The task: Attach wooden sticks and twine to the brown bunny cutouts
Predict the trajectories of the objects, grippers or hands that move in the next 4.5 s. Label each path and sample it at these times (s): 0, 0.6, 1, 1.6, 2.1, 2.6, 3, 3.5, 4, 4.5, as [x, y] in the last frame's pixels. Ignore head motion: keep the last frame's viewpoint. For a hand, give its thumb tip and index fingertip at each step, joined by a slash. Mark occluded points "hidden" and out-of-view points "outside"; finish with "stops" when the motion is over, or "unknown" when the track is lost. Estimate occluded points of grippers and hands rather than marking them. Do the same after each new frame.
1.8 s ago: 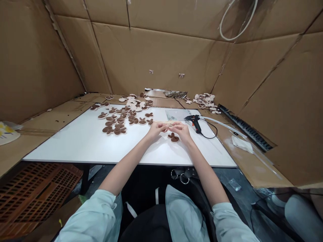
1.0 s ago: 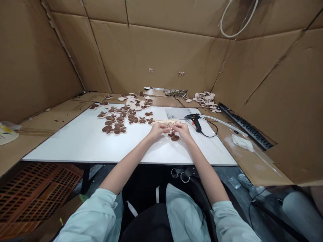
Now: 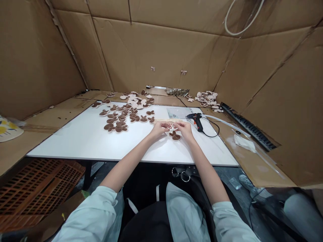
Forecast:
cream twine bow: [171, 126] [171, 123] [172, 124] [171, 123] [172, 122] [172, 123] [167, 122] [161, 124] [161, 124] [168, 128]
left hand: [170, 131]/[173, 128] [173, 124]/[172, 127] [172, 125]/[171, 127] [172, 124]/[173, 125] [170, 123]/[171, 124] [172, 125]/[171, 123] [169, 122]/[169, 119] [164, 122]/[161, 122] [165, 122]/[161, 124] [172, 128]/[171, 127]
right hand: [173, 123]/[173, 125] [172, 124]/[172, 123] [172, 125]/[173, 127] [173, 122]/[172, 123] [174, 123]/[173, 124] [176, 123]/[175, 122] [195, 124]/[203, 121] [195, 124]/[198, 124] [197, 123]/[203, 121] [170, 127]/[168, 127]

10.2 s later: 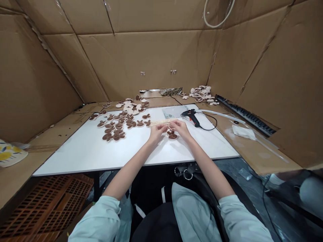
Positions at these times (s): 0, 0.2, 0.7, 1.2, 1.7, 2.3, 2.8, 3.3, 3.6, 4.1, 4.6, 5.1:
right hand: [169, 123]/[169, 125] [165, 129]/[168, 130] [165, 127]/[167, 130] [164, 130]/[168, 133] [165, 129]/[167, 131] [167, 127]/[168, 128] [167, 126]/[168, 128] [167, 126]/[169, 128] [168, 126]/[169, 128] [167, 126]/[169, 128] [169, 124]/[170, 127] [169, 124]/[171, 128]

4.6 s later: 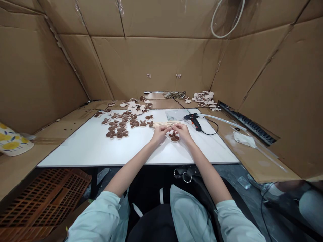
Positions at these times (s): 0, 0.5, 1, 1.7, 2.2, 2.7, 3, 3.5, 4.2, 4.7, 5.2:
brown bunny cutout: [174, 137] [174, 137] [174, 137] [174, 137] [174, 137] [174, 137] [171, 134] [169, 128] stops
black hot glue gun: [193, 119] [193, 119] [193, 119] [193, 119] [193, 119] [193, 118] [196, 115] [191, 119] [190, 120] [186, 123] [186, 122]
left hand: [172, 128]/[171, 131] [173, 129]/[172, 132] [170, 127]/[169, 131] [169, 127]/[169, 131] [170, 126]/[169, 130] [173, 135]/[176, 137] [172, 142]/[178, 140] [169, 135]/[172, 132] [172, 138]/[173, 139] [172, 138]/[172, 139] [171, 138]/[174, 136]
right hand: [172, 126]/[172, 129] [172, 126]/[173, 130] [167, 132]/[170, 135] [165, 132]/[170, 135] [165, 131]/[169, 135] [191, 123]/[199, 118] [195, 120]/[198, 119] [185, 125]/[190, 125] [186, 127]/[190, 125] stops

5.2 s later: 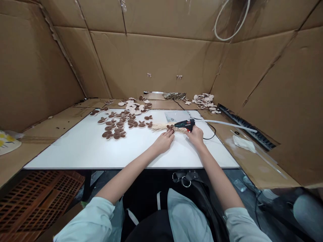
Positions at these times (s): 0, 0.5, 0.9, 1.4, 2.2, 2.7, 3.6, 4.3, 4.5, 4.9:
black hot glue gun: [187, 124] [186, 125] [185, 125] [185, 125] [203, 120] [193, 120] stops
left hand: [171, 140]/[173, 138] [172, 140]/[173, 140] [172, 140]/[172, 140] [171, 140]/[172, 140] [172, 139]/[172, 140] [172, 139]/[173, 139] [174, 123]/[174, 126] [173, 132]/[170, 131] [172, 132]/[171, 130] [174, 126]/[171, 124]
right hand: [186, 131]/[189, 128] [187, 132]/[188, 129] [187, 132]/[189, 128] [188, 132]/[188, 128] [200, 123]/[203, 123] [192, 124]/[195, 121] [173, 123]/[174, 122] [177, 123]/[177, 122] stops

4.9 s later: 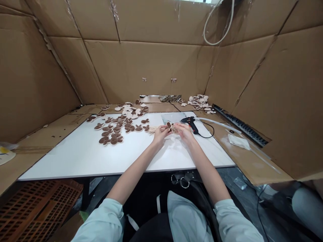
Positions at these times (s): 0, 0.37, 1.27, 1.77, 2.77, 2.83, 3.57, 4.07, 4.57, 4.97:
left hand: [170, 128]/[167, 126] [171, 130]/[169, 126] [173, 127]/[172, 128] [172, 127]/[172, 128] [173, 129]/[173, 130] stops

